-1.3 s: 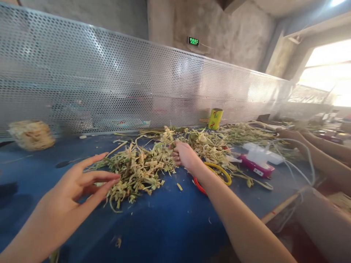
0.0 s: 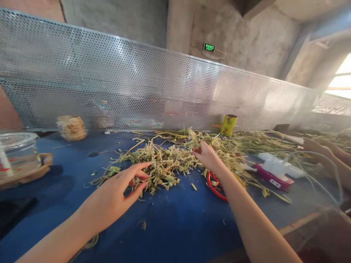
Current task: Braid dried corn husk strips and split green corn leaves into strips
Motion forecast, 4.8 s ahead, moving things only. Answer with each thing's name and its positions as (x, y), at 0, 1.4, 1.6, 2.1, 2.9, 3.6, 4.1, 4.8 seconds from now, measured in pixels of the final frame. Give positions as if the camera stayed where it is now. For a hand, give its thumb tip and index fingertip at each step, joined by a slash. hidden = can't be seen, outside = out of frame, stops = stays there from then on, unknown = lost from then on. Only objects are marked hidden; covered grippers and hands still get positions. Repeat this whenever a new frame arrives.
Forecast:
braided husk piece with green knotted head: hidden hidden hidden hidden (153, 179) (152, 191) (150, 189) (149, 184)
pile of braided dried husks: (159, 164) (151, 168) (151, 168) (155, 170) (144, 171) (140, 165) stops
left hand: (144, 185)/(149, 164) (149, 178)/(139, 151) (148, 174)/(141, 150) (140, 179)/(142, 150) (145, 181)/(137, 147) (149, 195)/(134, 156) (143, 194)/(125, 153) (140, 187)/(122, 151)
right hand: (193, 153)/(196, 151) (158, 181)/(157, 180) (161, 176)/(159, 176) (174, 157)/(168, 161) (164, 179)/(158, 163) (166, 192)/(167, 195) (172, 190)/(164, 186) (176, 189)/(165, 185)

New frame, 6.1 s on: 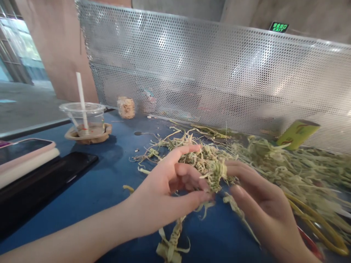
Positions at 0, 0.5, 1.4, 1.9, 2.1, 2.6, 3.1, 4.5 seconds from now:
braided husk piece with green knotted head: (215, 178) (214, 182) (218, 183) (223, 188) (225, 190) (227, 190) (226, 187) (224, 187)
left hand: (210, 194)/(201, 147) (208, 195)/(199, 155) (213, 203)/(204, 162) (211, 212)/(205, 165) (210, 213)/(207, 164) (211, 202)/(194, 156) (212, 197)/(195, 156) (211, 195)/(192, 158)
right hand: (227, 186)/(220, 176) (213, 190)/(208, 183) (215, 193)/(204, 186) (214, 195)/(209, 196) (217, 207)/(208, 198) (211, 196)/(211, 194) (211, 190)/(212, 193) (208, 195)/(209, 193)

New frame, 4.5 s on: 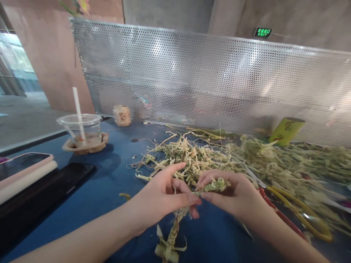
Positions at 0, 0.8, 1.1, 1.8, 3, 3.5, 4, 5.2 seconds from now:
braided husk piece with green knotted head: (214, 187) (200, 172) (195, 177) (195, 177) hidden hidden hidden hidden
left hand: (202, 195)/(186, 162) (191, 176)/(181, 161) (189, 173)/(174, 139) (188, 172)/(180, 143) (170, 175)/(162, 129) (142, 185)/(155, 156) (175, 184)/(178, 153) (167, 190)/(182, 165)
right hand: (200, 195)/(201, 193) (201, 180)/(197, 179) (196, 183)/(197, 191) (198, 179)/(194, 179) (206, 170)/(204, 169) (233, 162)/(228, 161) (233, 159)/(229, 159) (226, 159)/(226, 163)

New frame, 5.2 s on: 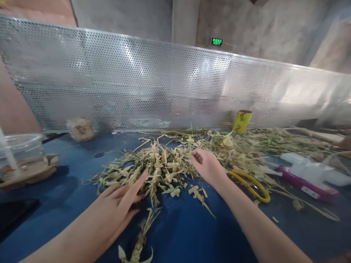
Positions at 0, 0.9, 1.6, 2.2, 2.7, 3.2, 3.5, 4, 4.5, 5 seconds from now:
long green corn leaf bundle: (184, 134) (184, 134) (184, 134) (184, 133) (183, 132) (194, 119) (189, 108) (191, 84) (214, 75) (187, 109)
right hand: (191, 157)/(192, 161) (200, 152)/(198, 151) (185, 136)/(186, 134) (183, 133)/(184, 132) (181, 133)/(183, 131) (184, 112)/(186, 111) (183, 104)/(184, 103) (191, 86)/(191, 93) (220, 77)/(219, 85) (198, 104)/(195, 112)

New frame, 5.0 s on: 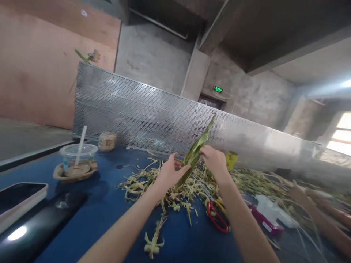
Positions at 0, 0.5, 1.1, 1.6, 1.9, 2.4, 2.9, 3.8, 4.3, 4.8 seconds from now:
long green corn leaf bundle: (196, 151) (184, 168) (182, 172) (177, 176) (177, 175) (176, 158) (175, 151) (166, 153) (169, 151) (171, 151)
left hand: (187, 166)/(177, 152) (175, 170)/(172, 157) (174, 169)/(165, 161) (176, 169)/(165, 161) (172, 169)/(164, 164) (168, 166)/(160, 164) (178, 165)/(171, 161) (177, 168)/(167, 163) (179, 171)/(167, 164) (179, 168)/(170, 162)
right hand: (204, 152)/(201, 155) (197, 166)/(193, 167) (195, 169)/(190, 169) (181, 170)/(182, 167) (183, 170)/(183, 171) (181, 173)/(180, 178) (184, 171)/(181, 172) (223, 219)/(225, 209) (196, 185)/(199, 184) (184, 174)/(185, 171)

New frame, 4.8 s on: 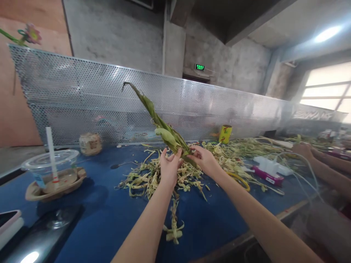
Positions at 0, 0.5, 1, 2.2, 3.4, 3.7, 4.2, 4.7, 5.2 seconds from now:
long green corn leaf bundle: (167, 134) (168, 141) (166, 148) (160, 155) (161, 156) (159, 153) (156, 154) (159, 152) (159, 152)
red and yellow handled scissors: (233, 178) (233, 178) (231, 179) (242, 154) (196, 182) (202, 177) (215, 175) (209, 181) (213, 178)
left hand: (181, 149)/(169, 146) (186, 150)/(171, 142) (173, 150)/(162, 149) (166, 153)/(162, 154) (165, 154)/(163, 154) (164, 151)/(161, 151) (165, 151)/(159, 153) (166, 152)/(162, 148) (166, 152)/(163, 147)
right hand: (187, 155)/(187, 151) (197, 155)/(194, 151) (245, 184)/(243, 181) (237, 153)/(241, 158) (187, 184)/(197, 185) (192, 179)/(201, 186) (205, 180)/(218, 174) (198, 181)/(208, 185) (207, 170)/(207, 181)

